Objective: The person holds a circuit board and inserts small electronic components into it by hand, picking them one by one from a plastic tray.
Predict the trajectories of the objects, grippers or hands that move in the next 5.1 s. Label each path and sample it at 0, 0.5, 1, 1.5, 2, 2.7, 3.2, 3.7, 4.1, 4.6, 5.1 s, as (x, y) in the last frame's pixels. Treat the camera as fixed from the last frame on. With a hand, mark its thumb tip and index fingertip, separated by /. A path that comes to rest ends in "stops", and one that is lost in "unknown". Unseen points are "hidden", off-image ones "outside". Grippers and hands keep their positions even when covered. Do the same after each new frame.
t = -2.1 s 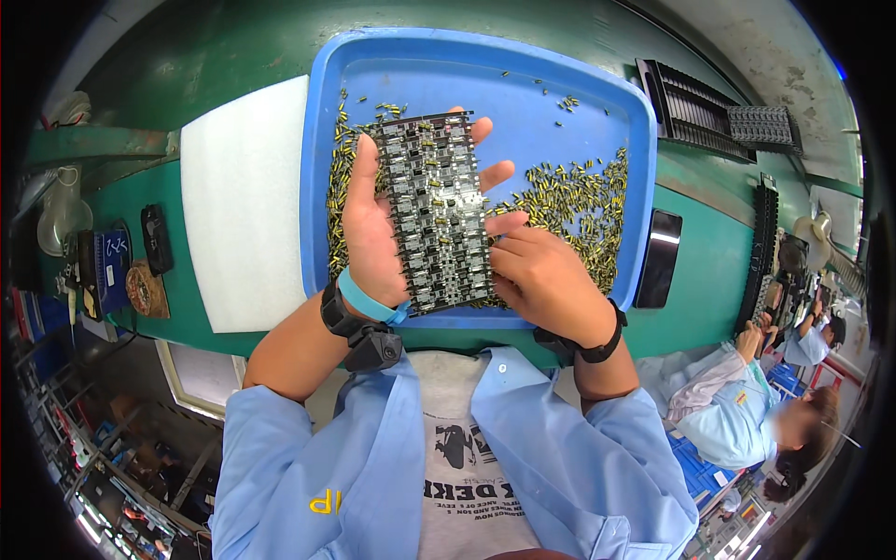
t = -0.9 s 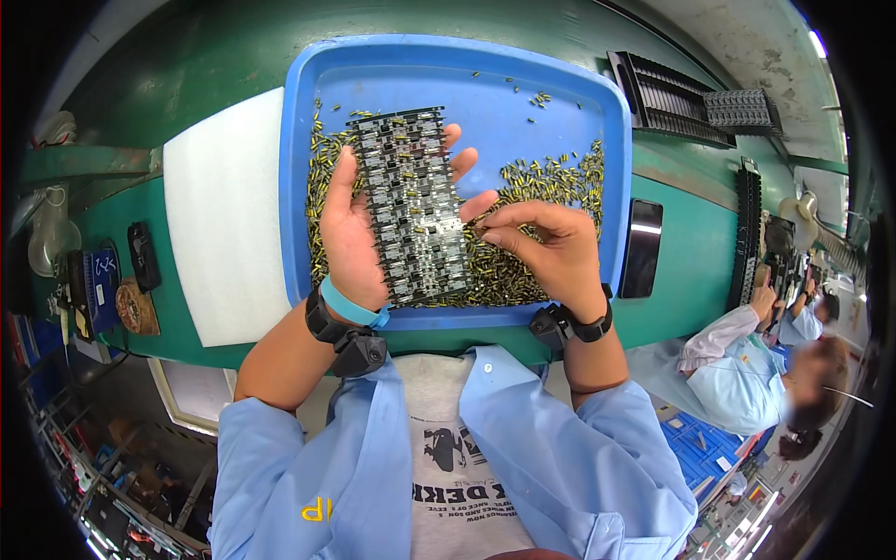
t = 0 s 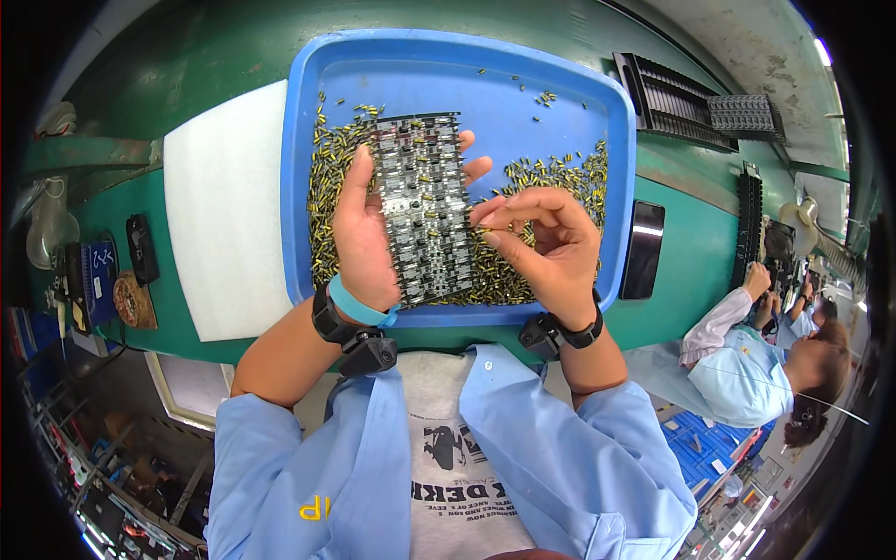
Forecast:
dark green circuit board panel: (426, 207) (430, 206) (433, 205) (435, 207) (436, 206) (440, 206) (450, 212) (442, 206) (435, 204) (420, 200) (420, 200)
small black and yellow capacitor: (479, 230) (439, 250) (440, 248) (439, 257) (440, 251) (437, 256) (441, 265) hidden hidden hidden hidden
left hand: (356, 145)/(445, 124) (367, 142)/(450, 127) (372, 141)/(455, 130) (377, 141)/(464, 134) (376, 142)/(461, 133) (382, 141)/(465, 137) (403, 144)/(485, 150) (386, 139)/(475, 137) (377, 138)/(466, 131) (343, 139)/(445, 105) (345, 140)/(442, 110)
right hand: (488, 241)/(507, 201) (456, 257)/(465, 233) (458, 254)/(469, 232) (460, 256)/(467, 245) (461, 256)/(471, 241) (462, 255)/(459, 247) (468, 264)/(451, 258) (469, 273)/(449, 269) (469, 270)/(447, 259) (493, 269)/(494, 262) (490, 264)/(489, 258)

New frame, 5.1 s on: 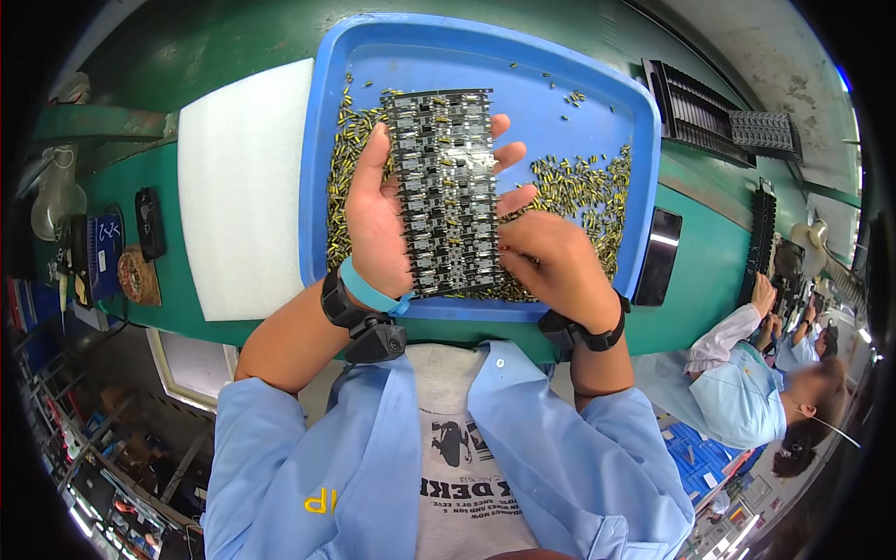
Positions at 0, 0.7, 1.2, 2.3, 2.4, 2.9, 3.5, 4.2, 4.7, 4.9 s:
dark green circuit board panel: (447, 190) (447, 192) (452, 194) (460, 197) (455, 195) (450, 190) (432, 178) (439, 179) stops
small black and yellow capacitor: hidden (502, 230) (462, 257) (457, 264) (457, 263) hidden hidden hidden hidden hidden
left hand: (374, 124)/(475, 101) (376, 128)/(470, 112) (384, 127)/(477, 111) (402, 128)/(488, 127) (395, 125)/(485, 122) (385, 121)/(477, 114) (362, 119)/(453, 91) (380, 132)/(460, 97) (371, 129)/(458, 101) (379, 132)/(459, 101)
right hand: (509, 261)/(509, 255) (512, 235)/(534, 197) (472, 266)/(488, 269) (474, 278)/(470, 274) (477, 276)/(473, 271) (482, 272)/(469, 270) (520, 230)/(518, 209) (528, 217)/(528, 200) (546, 194)/(548, 174) (519, 212)/(510, 196)

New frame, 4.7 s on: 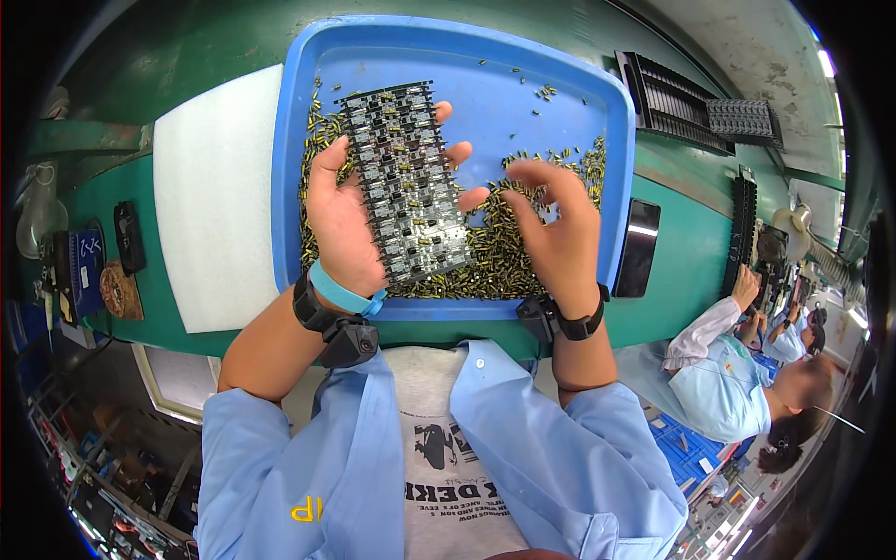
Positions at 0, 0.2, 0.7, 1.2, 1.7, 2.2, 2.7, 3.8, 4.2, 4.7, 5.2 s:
dark green circuit board panel: (406, 181) (408, 183) (409, 184) (410, 182) (410, 183) (414, 182) (412, 180) (406, 182) (405, 182) (523, 324) (435, 283)
small black and yellow capacitor: hidden hidden hidden (491, 188) (493, 210) (439, 262) (436, 264) hidden hidden hidden hidden
left hand: (339, 133)/(425, 100) (346, 136)/(426, 100) (343, 136)/(430, 107) (344, 136)/(429, 106) (347, 137)/(429, 108) (343, 131)/(439, 110) (343, 132)/(440, 113) (322, 143)/(417, 105) (322, 143)/(419, 102) (434, 213)/(512, 224) (386, 184)/(506, 216)
right hand: (519, 190)/(519, 169) (492, 209)/(483, 194) (480, 211)/(475, 203) (491, 211)/(494, 189) (502, 209)/(517, 178) (449, 267)/(469, 248) (445, 268)/(463, 262) (437, 267)/(495, 188) (477, 256)/(477, 226) (614, 250)/(596, 249) (502, 237)/(493, 229)

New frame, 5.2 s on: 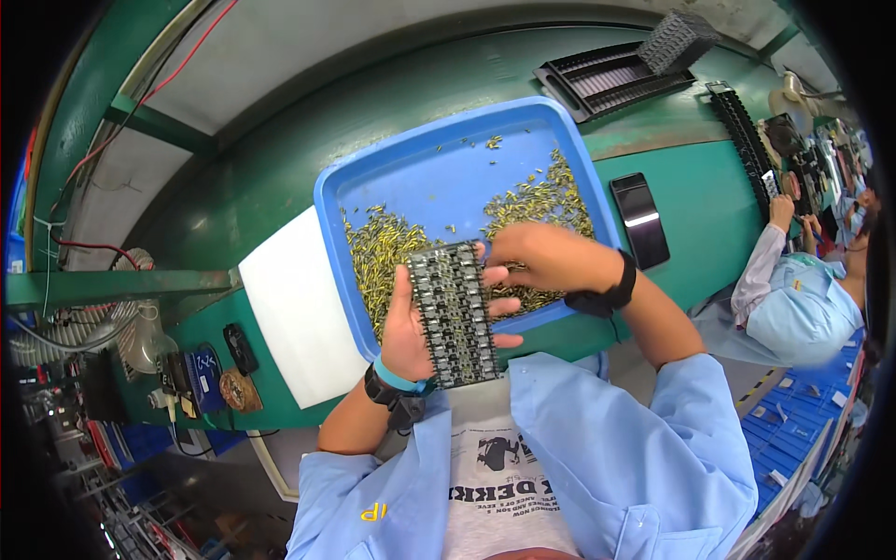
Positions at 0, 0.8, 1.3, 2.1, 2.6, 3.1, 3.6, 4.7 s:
dark green circuit board panel: (454, 314) (441, 294) (432, 290) (434, 293) (438, 296) stops
small black and yellow capacitor: hidden (498, 255) (471, 242) (438, 237) (437, 237) (433, 234) (431, 239) hidden
left hand: (396, 260)/(487, 248) (386, 254)/(452, 227) (377, 253)/(439, 227) (386, 255)/(448, 237) (391, 256)/(458, 242) (396, 256)/(463, 243) stops
right hand: (506, 266)/(497, 263) (507, 258)/(508, 257) (476, 248)/(472, 241) (452, 238)/(444, 230) (455, 239)/(441, 205) (450, 243)/(433, 224) (451, 250)/(432, 231) (467, 258)/(437, 240)

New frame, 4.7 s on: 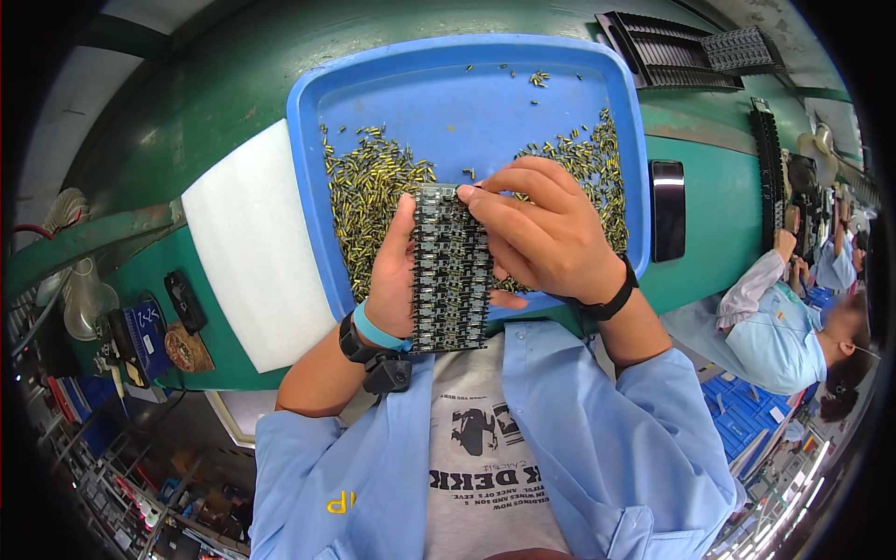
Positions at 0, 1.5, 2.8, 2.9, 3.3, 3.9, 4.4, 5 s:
dark green circuit board panel: (451, 267) hidden (456, 263) (456, 263) (455, 262) (440, 255) stops
small black and yellow capacitor: hidden (487, 191) (454, 215) (454, 215) hidden hidden hidden hidden
right hand: (500, 220)/(474, 195) (494, 194)/(509, 158) (475, 223)/(457, 212) (478, 224)/(459, 214) (491, 235)/(464, 214) (504, 262)/(494, 255) (513, 235)/(508, 218) (504, 219)/(493, 205)

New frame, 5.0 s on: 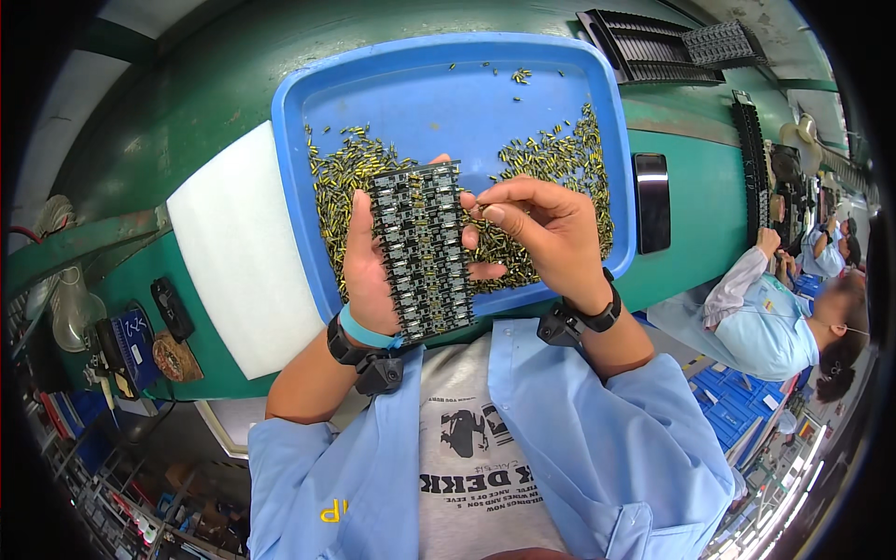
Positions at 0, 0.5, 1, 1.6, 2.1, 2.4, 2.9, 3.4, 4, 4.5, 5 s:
small black and yellow capacitor: (479, 207) (474, 206) (437, 221) (434, 225) hidden hidden hidden hidden hidden hidden hidden
left hand: (350, 189)/(445, 157) (355, 192)/(448, 163) (370, 190)/(454, 171) (378, 193)/(458, 172) (376, 189)/(458, 169) (373, 184)/(456, 167) (354, 183)/(442, 154) (348, 186)/(436, 156) (341, 186)/(423, 151) (346, 185)/(427, 153) (348, 185)/(433, 154)
right hand: (488, 215)/(477, 201) (481, 212)/(474, 200) (452, 227)/(451, 215) (449, 231)/(444, 217) (466, 248)/(443, 232) (468, 244)/(449, 228) (475, 276)/(470, 269) (508, 208)/(520, 167) (492, 248)/(478, 240) (497, 221)/(494, 209) (493, 203)/(493, 180)

